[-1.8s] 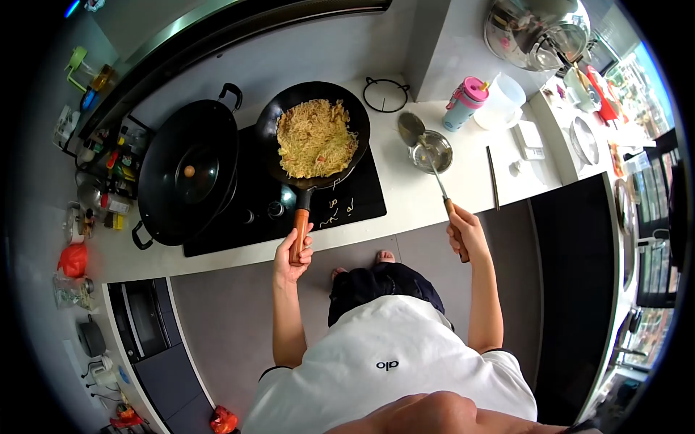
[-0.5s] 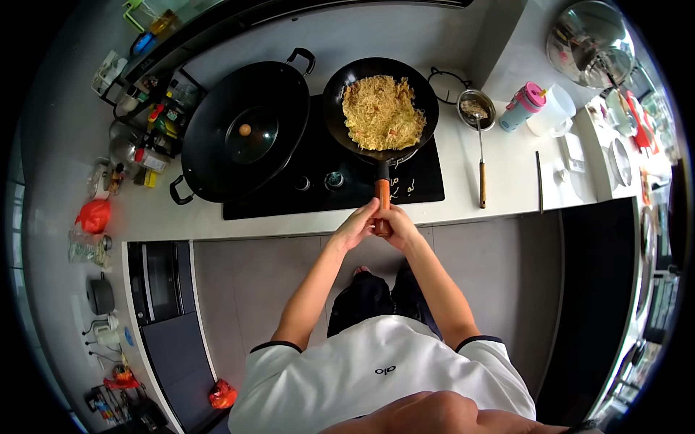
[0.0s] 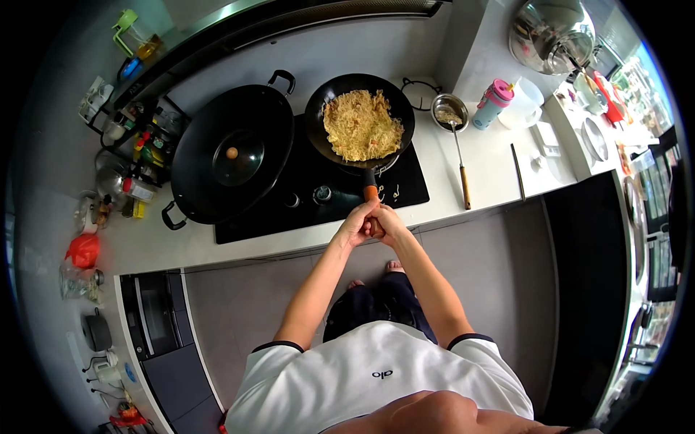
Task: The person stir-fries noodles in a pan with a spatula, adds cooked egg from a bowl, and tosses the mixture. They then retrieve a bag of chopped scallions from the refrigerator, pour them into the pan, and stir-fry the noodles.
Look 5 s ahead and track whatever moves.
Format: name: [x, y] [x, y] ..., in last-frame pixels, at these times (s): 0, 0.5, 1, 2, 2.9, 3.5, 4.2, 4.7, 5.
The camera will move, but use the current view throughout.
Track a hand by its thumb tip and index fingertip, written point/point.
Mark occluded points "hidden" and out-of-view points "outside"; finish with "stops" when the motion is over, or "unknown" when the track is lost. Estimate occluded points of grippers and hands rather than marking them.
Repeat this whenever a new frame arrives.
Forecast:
black frying pan with wooden handle: [359, 122] [370, 138] [369, 129] [368, 121] [374, 137] [373, 119] [369, 123] [379, 119] [366, 120]
stir-fried noodles with egg: [362, 126] [372, 147] [369, 141] [365, 126] [364, 113] [369, 120] [369, 128] [373, 136] [363, 135]
left hand: [374, 197]/[375, 208] [407, 219]/[405, 228] [407, 213]/[409, 219] [405, 210]/[407, 212] [418, 226]/[420, 231] [410, 207]/[411, 214] [407, 214]/[411, 223] [415, 207]/[416, 211] [399, 200]/[401, 203]
right hand: [366, 210]/[365, 210] [394, 233]/[392, 233] [396, 223]/[393, 222] [394, 213]/[388, 214] [409, 240]/[402, 231] [400, 214]/[395, 210] [399, 223]/[396, 220] [407, 220]/[399, 212] [390, 212]/[384, 205]

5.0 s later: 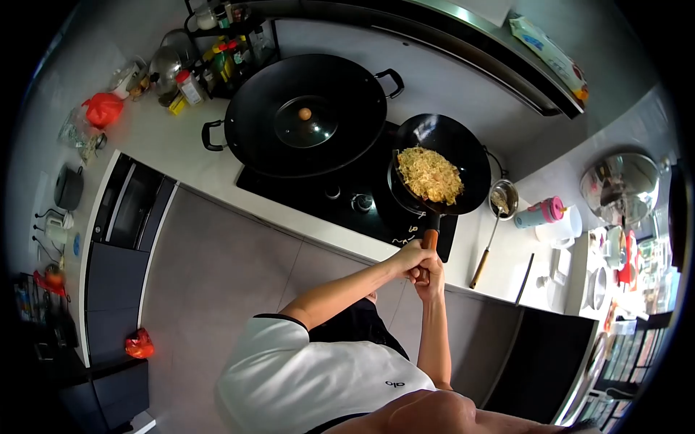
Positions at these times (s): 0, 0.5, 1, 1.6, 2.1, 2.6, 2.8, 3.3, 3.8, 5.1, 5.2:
metal spatula with wooden handle: [491, 238] [491, 238] [491, 238] [491, 238] [499, 238] [511, 250] [506, 262] [437, 334] [398, 317] [519, 324] [531, 320]
small red piece of food: hidden hidden hidden hidden [329, 270] [329, 270] [329, 270] [329, 270] [329, 270] [508, 262] [529, 239]
left hand: [435, 254]/[433, 257] [366, 183]/[369, 180] [385, 136]/[384, 136] [365, 199]/[360, 203] [347, 212]/[346, 205] [311, 275]/[307, 271] [311, 292]/[309, 288] [314, 312]/[312, 312] [329, 280]/[326, 277] [500, 267]/[494, 269] [519, 239]/[512, 244]
right hand: [423, 260]/[420, 250] [437, 246]/[411, 244] [450, 278]/[424, 270] [478, 265]/[494, 256] [485, 271]/[495, 263] [493, 279]/[495, 272] [490, 286]/[487, 280] [435, 368]/[425, 362] [401, 342]/[395, 340] [507, 358]/[500, 352] [515, 354]/[508, 348]

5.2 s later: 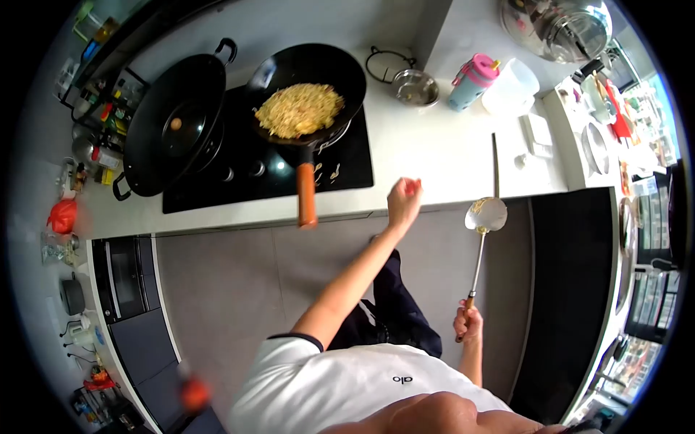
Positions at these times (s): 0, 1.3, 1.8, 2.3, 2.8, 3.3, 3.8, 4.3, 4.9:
black frying pan with wooden handle: [306, 95] [307, 76] [303, 77] stops
metal spatula with wooden handle: [478, 268] [390, 98] [386, 82] [388, 76] [335, 97] [338, 52] [315, 86] [336, 106] [321, 98]
stir-fried noodles with egg: [300, 110] [299, 94] [295, 80] [292, 75] [285, 71] [298, 71] [304, 79] [301, 78] [298, 77]
small red piece of food: [412, 187] hidden hidden [453, 120] stops
left hand: [420, 181]/[416, 188] [296, 181]/[320, 178] [279, 182]/[293, 187] [287, 182]/[301, 188] stops
right hand: [470, 310]/[461, 303] [480, 123]/[444, 102] [464, 102]/[428, 78] [455, 81]/[419, 69] [405, 110]/[369, 96] [380, 82]/[364, 61] [363, 111]/[342, 93] [401, 135]/[369, 110] [382, 130]/[357, 105]

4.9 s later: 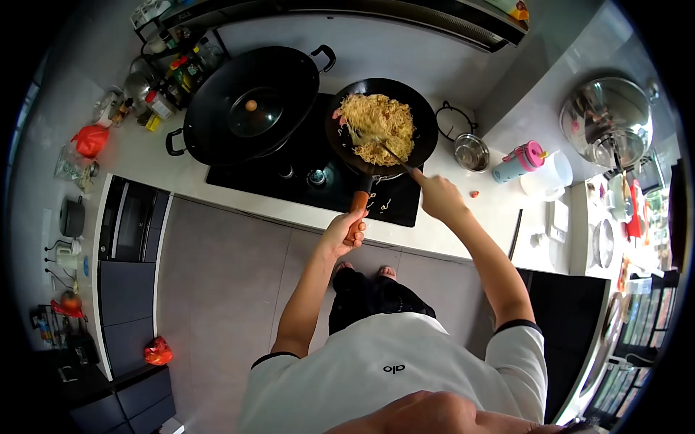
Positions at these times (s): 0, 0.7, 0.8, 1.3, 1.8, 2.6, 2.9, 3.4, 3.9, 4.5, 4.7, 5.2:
metal spatula with wooden handle: [399, 159] [435, 125] [435, 124] [445, 136] [414, 154] [431, 128] [426, 126] [411, 149] [424, 158] [426, 160] [428, 160] [438, 156]
stir-fried noodles with egg: [377, 128] [379, 130] [380, 130] [378, 138] [376, 121] [384, 115] [378, 127] stops
left hand: [360, 208]/[365, 214] [360, 209]/[365, 215] [360, 210]/[365, 215] [359, 210]/[364, 215] [357, 208]/[363, 213] [357, 209]/[363, 214] [357, 209]/[364, 214] [345, 162]/[342, 157] [371, 117]/[366, 114] [379, 122]/[377, 122] [382, 131]/[378, 131] [457, 309]/[459, 296]
right hand: [430, 195]/[420, 173] [460, 157]/[451, 141] [457, 152]/[450, 139] [470, 162]/[465, 162] [436, 173]/[426, 167] [454, 159]/[452, 141] [453, 155]/[445, 134] [436, 192]/[437, 170] [443, 208]/[445, 183] [447, 207]/[447, 184] [448, 206]/[449, 182] [458, 199]/[457, 177]

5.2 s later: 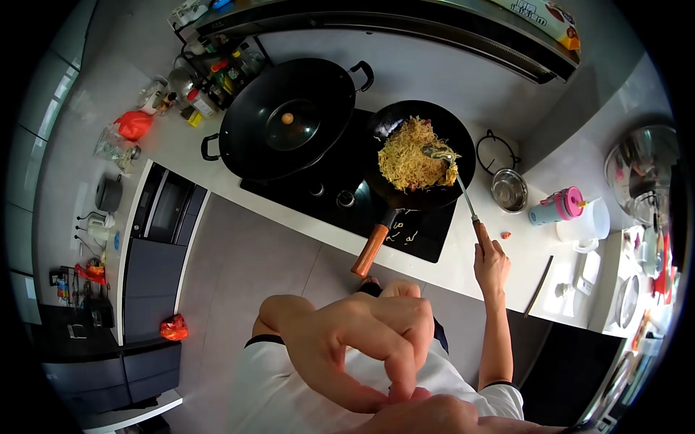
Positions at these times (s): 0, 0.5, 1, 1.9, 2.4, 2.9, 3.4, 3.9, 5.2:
metal spatula with wooden handle: [467, 199] [478, 214] [453, 169] [436, 182] [435, 214] [445, 196] [428, 202] [449, 216] [441, 192]
left hand: [389, 407]/[389, 401] [348, 335]/[362, 324] [386, 249]/[395, 254] [377, 244]/[385, 249] stops
right hand: [480, 248]/[483, 225] [508, 254]/[501, 228] [477, 203]/[472, 193] [460, 223]/[454, 201] [462, 251]/[457, 231] [466, 233]/[465, 213] [449, 244]/[444, 215] [481, 257]/[470, 229] [460, 222]/[453, 214]

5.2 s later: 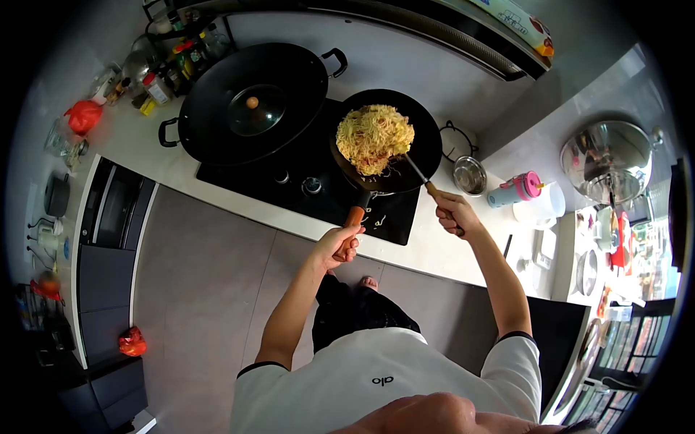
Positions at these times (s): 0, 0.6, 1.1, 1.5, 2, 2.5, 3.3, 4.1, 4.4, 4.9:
metal spatula with wooden handle: [419, 173] [441, 148] [443, 175] [408, 173] [437, 158] [430, 161] [412, 162] [409, 160] [424, 185] [421, 168]
stir-fried noodles with egg: [375, 138] [379, 143] [373, 146] [375, 135] [391, 131] [377, 145] [383, 144] [378, 153] [380, 154] [384, 143]
right hand: [439, 200]/[430, 193] [465, 191]/[465, 168] [466, 183]/[480, 188] [426, 200]/[418, 191] [456, 199]/[451, 185] [463, 193]/[449, 170] [431, 199]/[428, 176] [447, 186]/[426, 165] [460, 222]/[446, 194] [442, 212]/[440, 188]

